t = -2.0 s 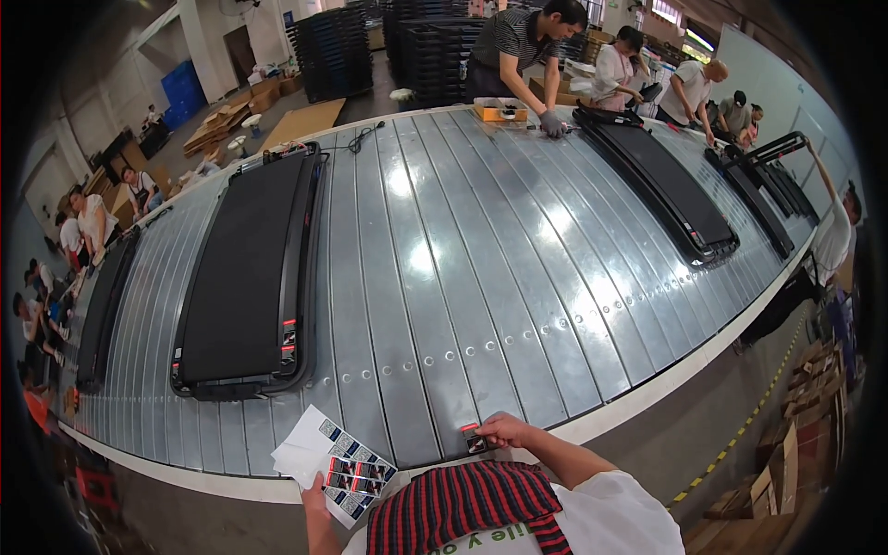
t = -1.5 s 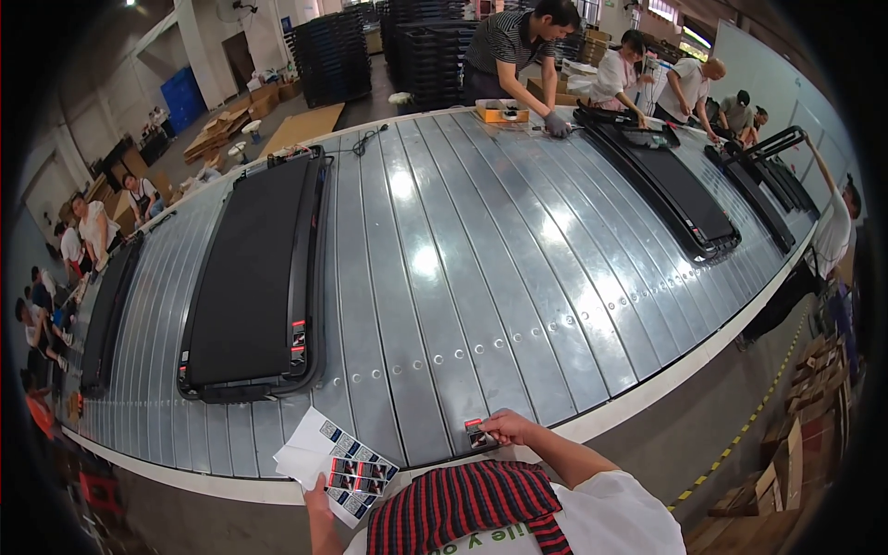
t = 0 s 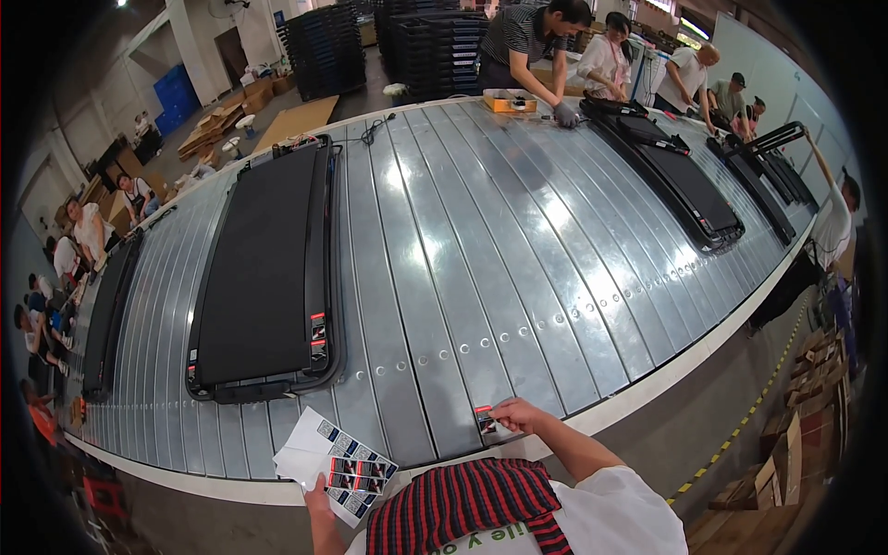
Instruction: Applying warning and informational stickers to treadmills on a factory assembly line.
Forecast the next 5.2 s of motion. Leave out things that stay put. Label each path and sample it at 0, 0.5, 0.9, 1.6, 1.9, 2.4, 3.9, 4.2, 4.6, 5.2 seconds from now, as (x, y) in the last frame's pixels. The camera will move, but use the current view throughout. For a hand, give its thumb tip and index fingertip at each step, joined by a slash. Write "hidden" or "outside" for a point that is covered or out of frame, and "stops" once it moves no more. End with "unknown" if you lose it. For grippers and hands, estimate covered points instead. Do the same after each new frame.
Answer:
stack of sticker sheets: (337, 466) (331, 467) (328, 466) (321, 465) (322, 464) (316, 466) (298, 466) (293, 464) (305, 465) (301, 463)
small red and black warning sticker: (486, 419) (461, 427) (464, 425) (463, 424) (450, 431) (453, 429) (418, 437) (410, 438) (404, 448) (431, 444)
left hand: (321, 475)/(322, 472) (313, 476)/(314, 472) (311, 476)/(311, 473) (305, 473)/(304, 470) (306, 473)/(302, 471) (299, 472)/(300, 473) (283, 474)/(281, 474) (278, 473)/(276, 472) (290, 473)/(288, 471) (286, 469)/(286, 466)
right hand: (489, 413)/(500, 420) (466, 420)/(478, 428) (466, 419)/(476, 426) (467, 418)/(477, 424) (456, 422)/(464, 430) (456, 422)/(464, 429) (421, 431)/(433, 439) (414, 431)/(423, 440) (407, 441)/(419, 450) (434, 438)/(446, 448)

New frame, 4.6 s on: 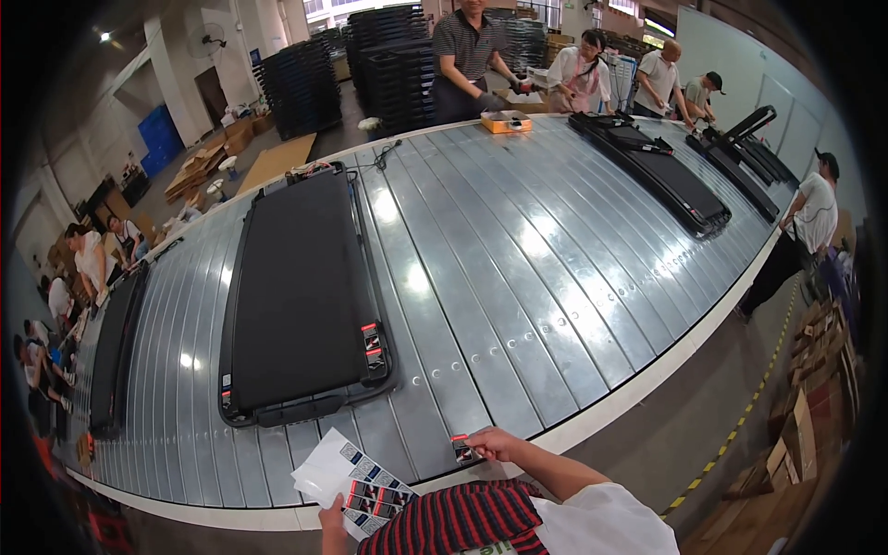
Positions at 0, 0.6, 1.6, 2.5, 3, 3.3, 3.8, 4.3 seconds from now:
stack of sticker sheets: (352, 486) (347, 485) (343, 471) (528, 410) (525, 417) (471, 431) (389, 462) (371, 470)
small red and black warning sticker: (462, 448) (489, 439) (509, 469) (640, 462) (614, 443) (582, 438) (545, 437) (511, 437)
left hand: (338, 495)/(335, 494) (333, 492)/(331, 490) (327, 483)/(327, 480) (514, 410)/(504, 414) (508, 418)/(501, 420) (454, 438)/(450, 441) (376, 476)/(373, 475) (362, 486)/(362, 487)
right hand: (464, 440)/(477, 448) (491, 433)/(503, 441) (517, 464)/(520, 472) (649, 463)/(648, 471) (623, 440)/(626, 449) (593, 431)/(597, 439) (554, 429)/(558, 435) (517, 429)/(524, 435)

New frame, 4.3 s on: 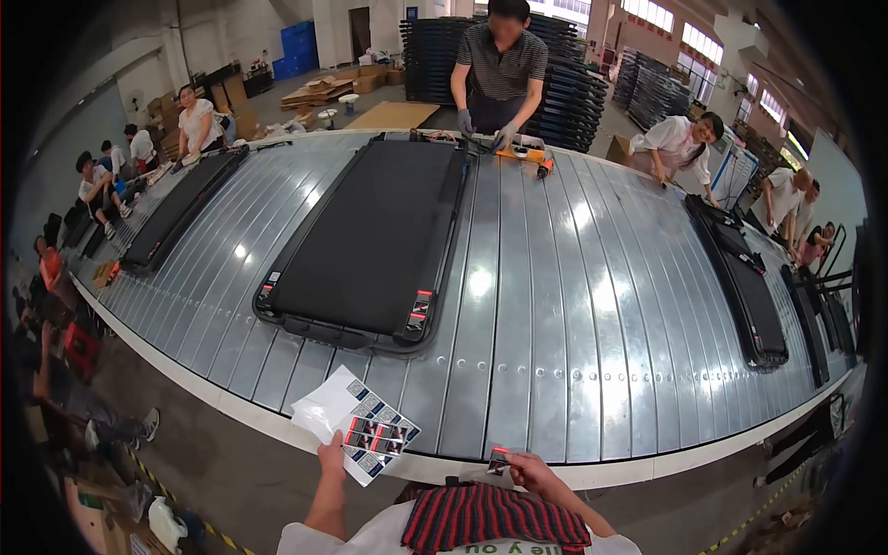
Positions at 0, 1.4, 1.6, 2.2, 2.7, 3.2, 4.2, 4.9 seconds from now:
stack of sticker sheets: (355, 423) (362, 439) (364, 435) (368, 432) (361, 429) (356, 424) (342, 420) (333, 418)
small red and black warning sticker: (498, 459) (496, 425) (480, 431) (480, 430) (467, 428) (460, 427) (428, 420) (427, 420)
left hand: (339, 432)/(338, 433) (345, 448)/(340, 448) (348, 441)/(341, 440) (350, 437)/(347, 441) (343, 435)/(341, 439) (340, 433)/(337, 436) (325, 429)/(321, 429) (316, 427)/(314, 427)
right hand: (508, 454)/(511, 464) (503, 419)/(508, 429) (490, 425)/(493, 434) (488, 421)/(494, 434) (477, 420)/(480, 431) (468, 419)/(473, 432) (436, 413)/(441, 427) (435, 412)/(437, 424)

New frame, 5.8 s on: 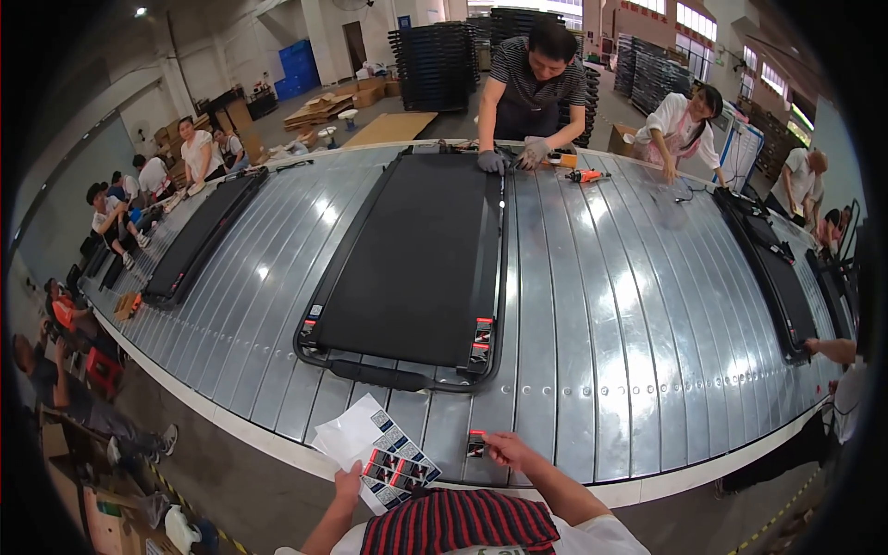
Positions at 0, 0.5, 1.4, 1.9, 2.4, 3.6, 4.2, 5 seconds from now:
stack of sticker sheets: (376, 454) (370, 452) (351, 454) (382, 495) (380, 527) (574, 486) (558, 485) (531, 474)
small red and black warning sticker: (476, 444) (475, 446) (472, 447) (462, 456) hidden (442, 481) (426, 463) (412, 443)
left hand: (359, 462)/(357, 463) (354, 461)/(352, 462) (346, 466)/(361, 465) (366, 515)/(376, 506) outside/(390, 553) (550, 507)/(545, 483) (530, 503)/(532, 486) (501, 489)/(508, 474)
right hand: (485, 436)/(486, 446) (482, 437)/(488, 448) (481, 440)/(485, 450) (467, 453)/(473, 461) (405, 521)/(405, 522) (455, 488)/(454, 478) (445, 472)/(444, 461) (430, 452)/(433, 442)

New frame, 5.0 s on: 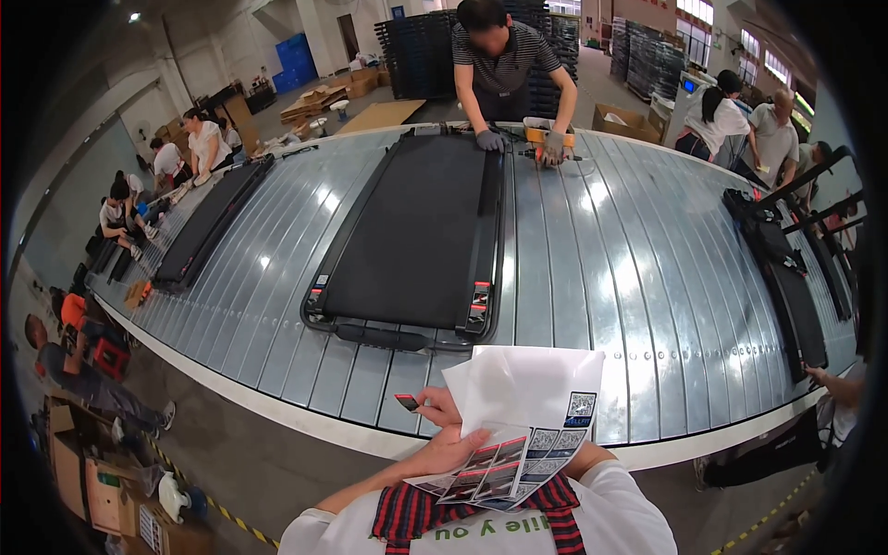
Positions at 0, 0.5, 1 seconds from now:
stack of sticker sheets: (516, 425) (496, 421) (487, 414)
small red and black warning sticker: (408, 401) (381, 403) (382, 400)
left hand: (487, 437)/(496, 426) (465, 435)/(474, 426) (456, 426)/(465, 421)
right hand: (425, 409)/(428, 400) (395, 416)/(394, 405) (393, 409)/(393, 399)

